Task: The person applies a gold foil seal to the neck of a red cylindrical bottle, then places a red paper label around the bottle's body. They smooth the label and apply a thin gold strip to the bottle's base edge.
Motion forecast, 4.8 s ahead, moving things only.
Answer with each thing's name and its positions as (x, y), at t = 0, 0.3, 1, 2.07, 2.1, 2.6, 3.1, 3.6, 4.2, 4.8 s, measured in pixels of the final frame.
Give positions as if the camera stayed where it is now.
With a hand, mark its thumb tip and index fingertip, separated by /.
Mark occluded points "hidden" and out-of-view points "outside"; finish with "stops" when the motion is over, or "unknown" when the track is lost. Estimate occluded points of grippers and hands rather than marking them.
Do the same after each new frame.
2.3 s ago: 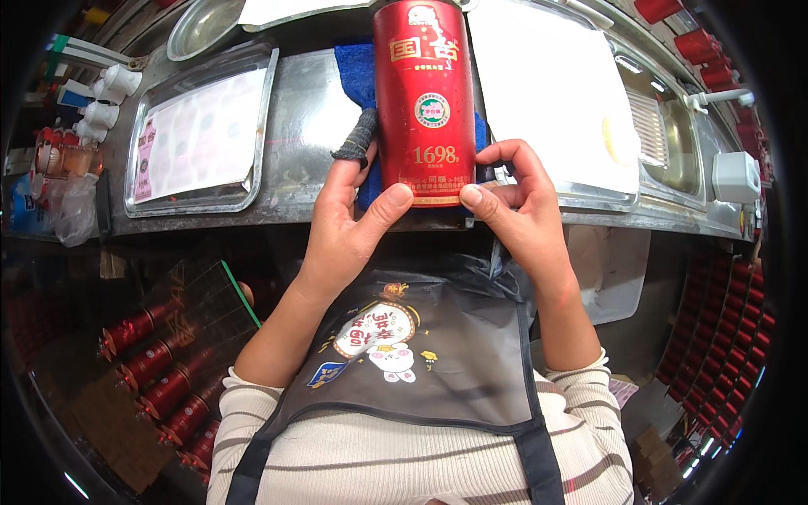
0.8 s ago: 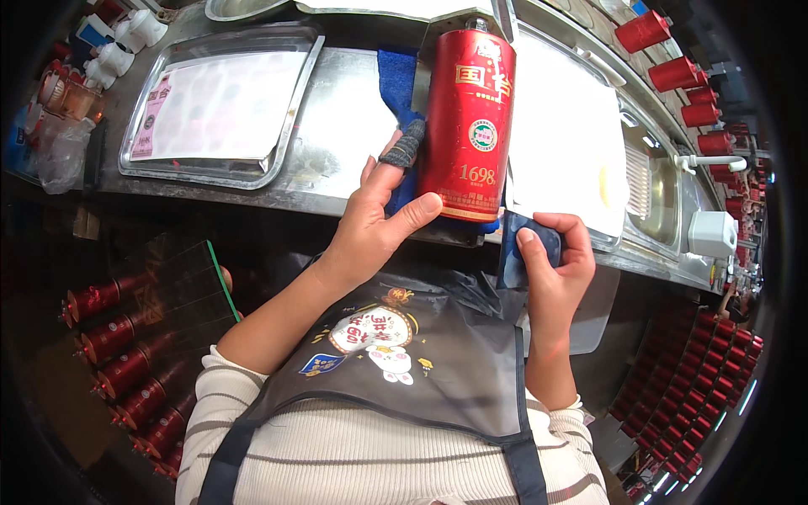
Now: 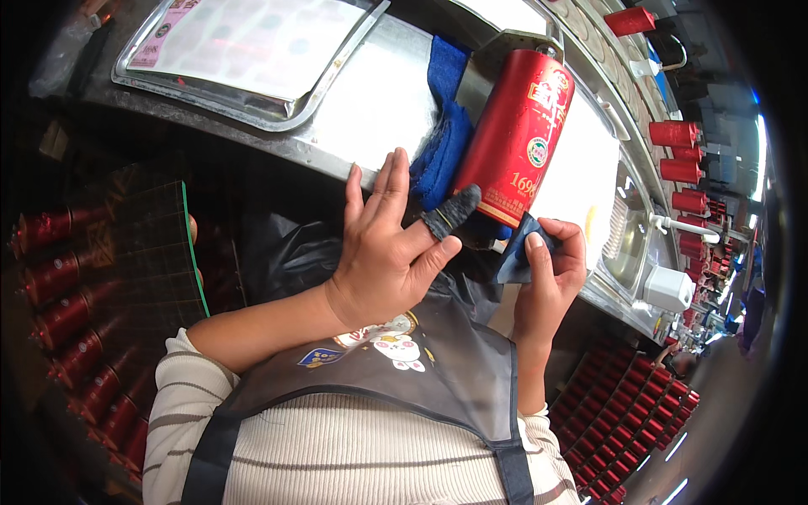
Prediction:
red cylindrical bottle: (518, 135) (516, 135) (506, 130) (498, 129) (499, 129) (504, 127) (495, 129) (499, 128) (500, 124) (494, 128)
thin gold strip: (496, 213) (486, 208) (466, 206) (483, 216) (483, 215) (484, 215) (485, 215) (481, 215) (477, 212) (473, 213)
dark blue squeegee: (519, 251) (519, 250) (494, 268) (525, 286) (524, 286) (514, 280) (533, 293) (521, 283) (508, 279) (516, 285)
left hand: (453, 246)/(449, 220) (441, 239)/(417, 223) (467, 256)/(448, 232) (416, 230)/(450, 197) (417, 230)/(453, 198) (482, 219)/(522, 198) (416, 234)/(426, 194) (422, 226)/(439, 206) (471, 213)/(525, 168) (414, 226)/(436, 194)
right hand: (533, 235)/(539, 225) (534, 233)/(542, 221) (510, 230)/(507, 209) (520, 234)/(523, 240) (519, 233)/(522, 240) (508, 225)/(507, 230) (530, 242)/(531, 245) (519, 232)/(519, 239) (504, 230)/(504, 234) (517, 232)/(517, 239)

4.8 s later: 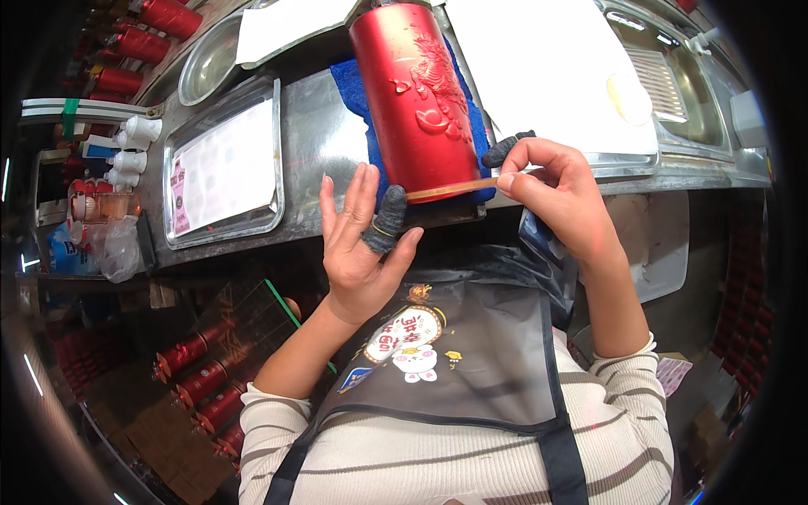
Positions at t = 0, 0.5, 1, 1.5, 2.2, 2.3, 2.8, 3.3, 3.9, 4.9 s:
thin gold strip: (451, 189) (462, 187) (454, 191) (446, 195) (447, 193) (447, 192) (448, 191) (478, 185) (423, 198) (438, 191)
dark blue squeegee: (535, 236) (530, 231) (535, 230) (535, 254) (531, 236) (527, 233) (528, 244) (525, 240) (482, 241) (488, 256)
left hand: (413, 232)/(402, 198) (410, 223)/(427, 189) (478, 198)/(461, 189) (416, 233)/(394, 202) (447, 223)/(428, 224) (458, 201)/(446, 189) (419, 228)/(397, 193) (442, 214)/(436, 202) (412, 240)/(390, 201) (442, 194)/(414, 136)
right hand: (501, 180)/(510, 186) (496, 177)/(502, 182) (502, 181)/(499, 182) (502, 194)/(508, 199) (496, 178)/(501, 185) (493, 183)/(496, 188) (496, 188)/(500, 194) (493, 184)/(498, 190) (448, 188)/(482, 162) (477, 206)/(475, 164)

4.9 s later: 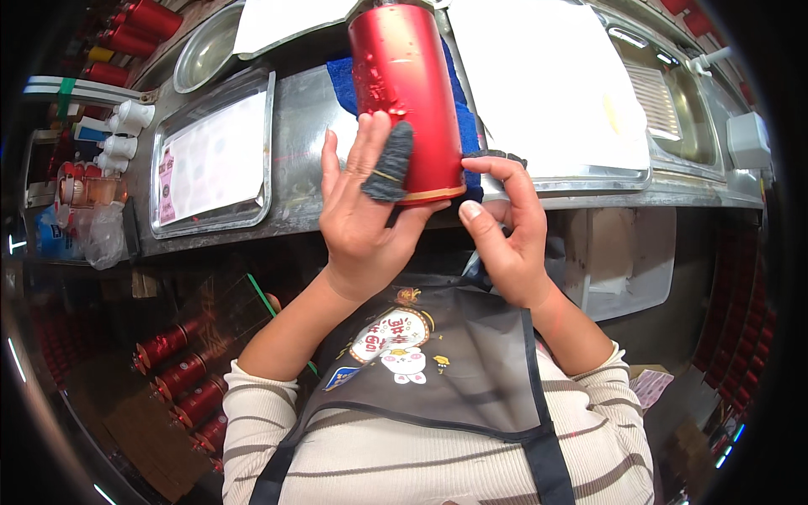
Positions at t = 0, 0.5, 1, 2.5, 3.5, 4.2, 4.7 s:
red cylindrical bottle: (409, 104) (410, 103) (408, 106) (403, 106) (403, 106) (408, 98) (409, 84)
dark blue squeegee: (476, 263) (456, 218) (449, 222) (463, 223) (464, 226) (488, 245) (463, 268)
left hand: (433, 198)/(411, 137) (406, 229)/(386, 193) (395, 240)/(382, 204) (387, 231)/(392, 200) (386, 231)/(391, 199) (427, 226)/(412, 217) (448, 181)/(458, 126)
right hand: (468, 211)/(469, 170) (416, 197)/(462, 142) (405, 207)/(460, 142) (437, 197)/(452, 148) (438, 198)/(452, 147) (491, 191)/(481, 152) (465, 239)/(449, 215)

